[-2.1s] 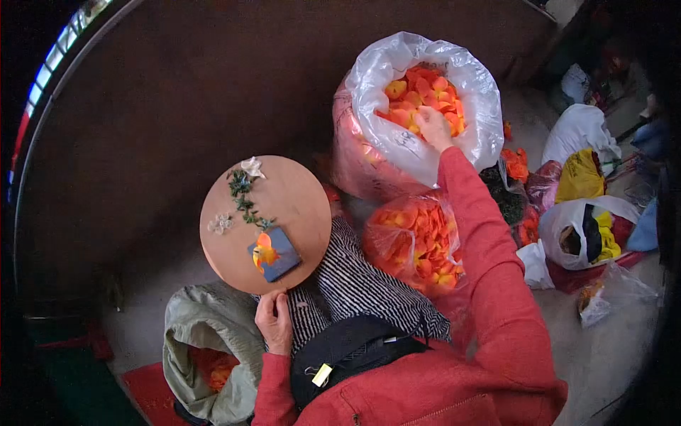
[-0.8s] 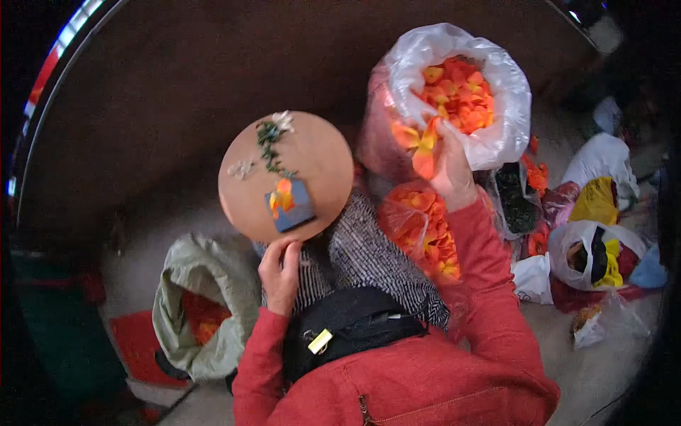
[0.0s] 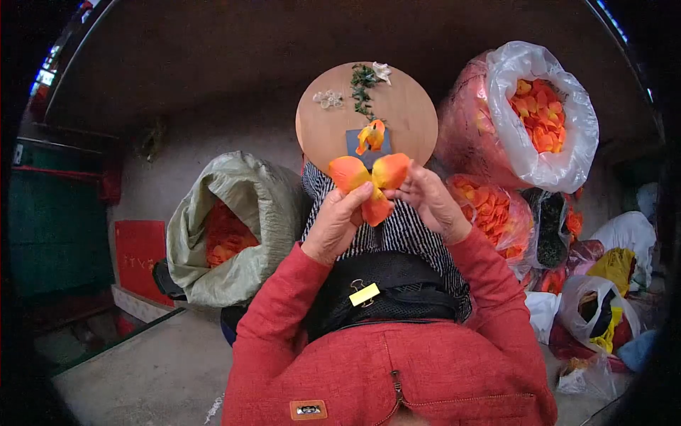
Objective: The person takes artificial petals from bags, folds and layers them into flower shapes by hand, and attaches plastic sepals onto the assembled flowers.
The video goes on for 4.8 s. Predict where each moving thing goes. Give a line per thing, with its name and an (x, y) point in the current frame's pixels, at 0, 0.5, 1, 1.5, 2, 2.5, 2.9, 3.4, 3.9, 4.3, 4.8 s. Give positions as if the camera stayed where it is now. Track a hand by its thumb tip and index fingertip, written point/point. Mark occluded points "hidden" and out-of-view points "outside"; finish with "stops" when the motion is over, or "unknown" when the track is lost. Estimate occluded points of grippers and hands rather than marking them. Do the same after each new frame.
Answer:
orange-yellow fabric petal piece: (370, 183) (375, 127) (372, 136) (389, 134) (367, 137) (372, 132) stops
orange-yellow fabric petal piece: hidden hidden hidden hidden hidden hidden (492, 202) (449, 194) (398, 194) (387, 198) (384, 205)
left hand: (366, 184)/(379, 178) (361, 126)/(366, 123) (361, 127)/(365, 129) (382, 136)/(380, 121) (380, 137)/(380, 119) (364, 172)/(348, 132) (362, 187)/(356, 157) (404, 192)/(403, 172) (381, 199)/(390, 198) (361, 183)/(381, 187) (374, 195)/(386, 192)
right hand: (415, 164)/(390, 160) (406, 123)/(395, 120) (392, 137)/(381, 140) (487, 168)/(483, 155) (490, 222)/(491, 216) (476, 202)/(483, 197) (503, 216)/(507, 213) (472, 210)/(460, 205) (423, 195)/(410, 190) (418, 192)/(408, 188) (417, 195)/(409, 190)

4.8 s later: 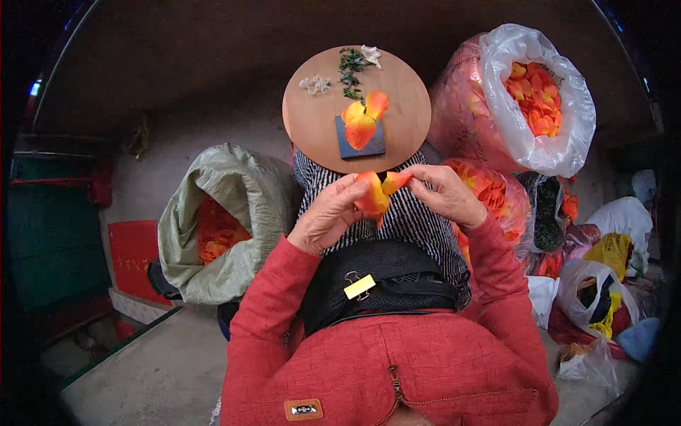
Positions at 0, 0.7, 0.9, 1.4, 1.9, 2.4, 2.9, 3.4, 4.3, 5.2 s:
orange-yellow fabric petal piece: (378, 193) (370, 189) (367, 160) (361, 121) stops
orange-yellow fabric petal piece: hidden hidden hidden hidden hidden hidden hidden hidden (497, 185) (370, 175)
left hand: (367, 183)/(379, 179) (353, 187)/(366, 173) (344, 164)/(354, 144) (335, 113)/(344, 111) (329, 111)/(339, 108) (312, 117)/(307, 111) (316, 146)/(311, 129) (325, 187)/(329, 183) (326, 183)/(329, 179) (352, 188)/(353, 186)
right hand: (412, 181)/(403, 177) (400, 184)/(384, 181) (404, 154)/(393, 152) (390, 118)/(382, 118) (388, 114)/(380, 114) (408, 108)/(408, 86) (415, 148)/(420, 123) (498, 207)/(496, 203) (516, 199)/(510, 196) (404, 159)/(391, 155)

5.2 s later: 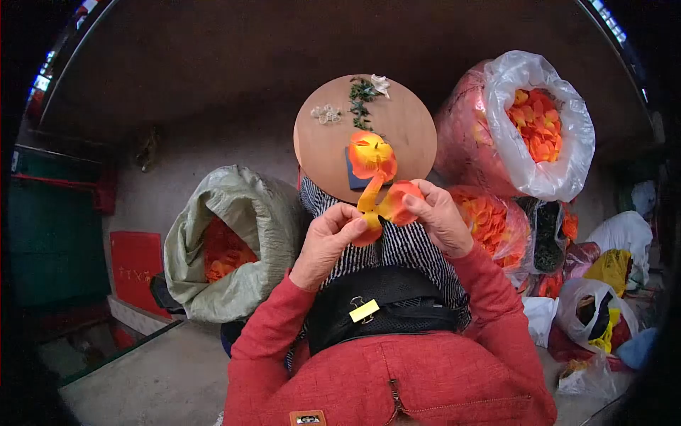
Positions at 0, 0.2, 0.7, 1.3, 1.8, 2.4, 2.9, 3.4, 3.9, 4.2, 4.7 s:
orange-yellow fabric petal piece: (380, 209) (373, 196) (376, 154) (376, 148) (374, 157) (368, 153) (369, 157) (373, 155) (370, 159) (373, 161) hidden
left hand: (363, 221)/(363, 219) (354, 210)/(355, 206) (358, 160)/(356, 148) (359, 156)/(358, 144) (361, 165)/(358, 154) (363, 129)/(364, 132) (347, 147)/(349, 149) (376, 158)/(369, 136) (348, 169)/(336, 148) (359, 175)/(351, 156) (348, 210)/(349, 204)
right hand: (413, 194)/(400, 190) (399, 179)/(391, 175) (401, 128)/(394, 127) (403, 122)/(394, 122) (391, 136)/(385, 136) (371, 168)/(382, 136) (370, 170)/(382, 136) (371, 169)/(378, 134) (411, 141)/(402, 134) (396, 153)/(390, 141) (387, 114)/(382, 109)

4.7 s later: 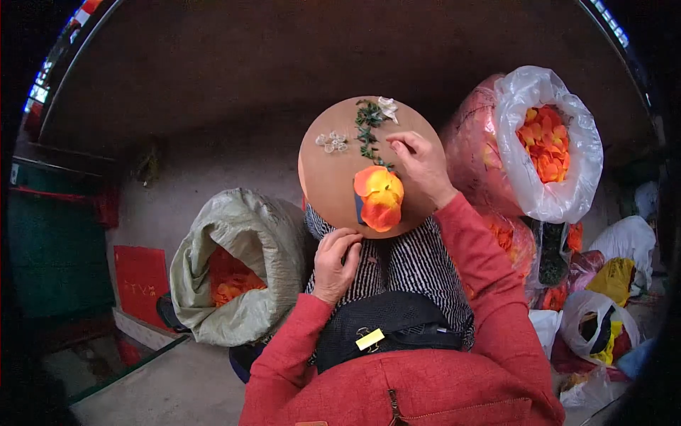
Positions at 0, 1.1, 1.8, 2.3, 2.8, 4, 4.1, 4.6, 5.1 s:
orange artificial flower: (379, 196) (379, 196) (379, 196) (379, 196) (379, 196) (379, 196) (379, 196) (397, 175) (453, 239)
green plastic sepal: hidden (410, 145) (403, 176) (384, 185) (383, 185) (385, 187) (385, 187) (429, 163) hidden
left hand: (356, 245)/(357, 239) (355, 245)/(356, 238) (355, 245)/(356, 239) (354, 244)/(356, 238) (352, 241)/(351, 234) (340, 216)/(329, 196) (340, 217)/(335, 201) (355, 211)/(354, 199) (358, 211)/(360, 200)
right hand: (397, 145)/(391, 139) (409, 151)/(408, 141) (414, 179)/(408, 170) (397, 182)/(389, 173) (395, 183)/(389, 173) (418, 200)/(412, 168) (421, 197)/(416, 166) (419, 181)/(412, 155) (472, 235)/(462, 227)

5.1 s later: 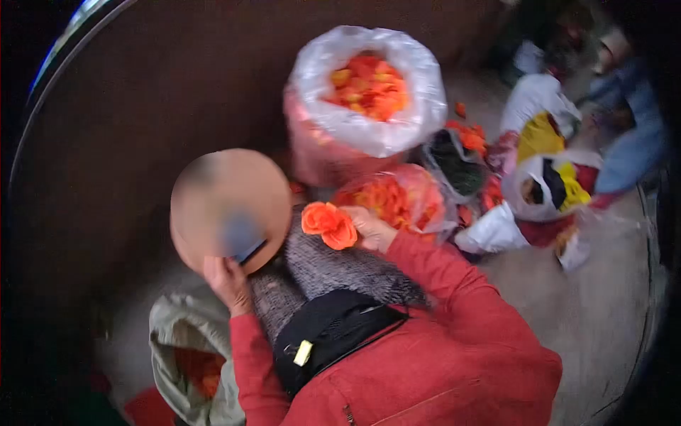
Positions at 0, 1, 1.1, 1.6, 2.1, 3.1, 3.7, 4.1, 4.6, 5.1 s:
orange artificial flower: (329, 225) (293, 259) (297, 263) (292, 269) (301, 279) (298, 246) (308, 238) (300, 249) (312, 241) (498, 115)
left hand: (229, 256)/(224, 247) (282, 271)/(283, 273) (276, 273)/(281, 278) (262, 276)/(266, 280) (283, 258)/(281, 254) (299, 263)/(316, 268) (299, 266)/(274, 242) (303, 252)/(289, 227) (297, 285)/(261, 253) (281, 287)/(259, 261)
right hand: (335, 211)/(324, 211) (312, 232)/(291, 235) (309, 238)/(291, 240) (303, 252)/(293, 251) (300, 262)/(293, 264) (314, 232)/(300, 226) (324, 230)/(301, 224) (302, 248)/(291, 243) (328, 234)/(303, 230) (499, 146)/(494, 147)

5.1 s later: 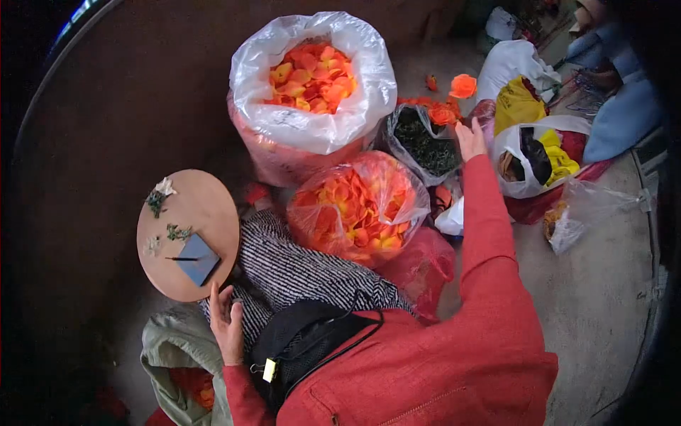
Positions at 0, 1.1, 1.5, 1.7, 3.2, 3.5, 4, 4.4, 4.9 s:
small green plastic stem piece: hidden hidden hidden (166, 228) (161, 260) (159, 260) (166, 256) (171, 253) (171, 253)
left hand: (237, 306)/(214, 282) (212, 310)/(208, 302) (211, 310)/(207, 301) (211, 310)/(207, 301) (211, 312)/(207, 303) (211, 312)/(207, 303) (210, 313)/(205, 304) (199, 385)/(198, 384) (192, 390)/(189, 387)
right hand: (468, 120)/(462, 122) (170, 226)/(171, 222) (171, 228)/(169, 223) (169, 227)/(168, 223) (168, 256)/(152, 260) (166, 255)/(150, 260) (176, 261)/(158, 258) (202, 245)/(208, 248) (199, 302)/(205, 298)

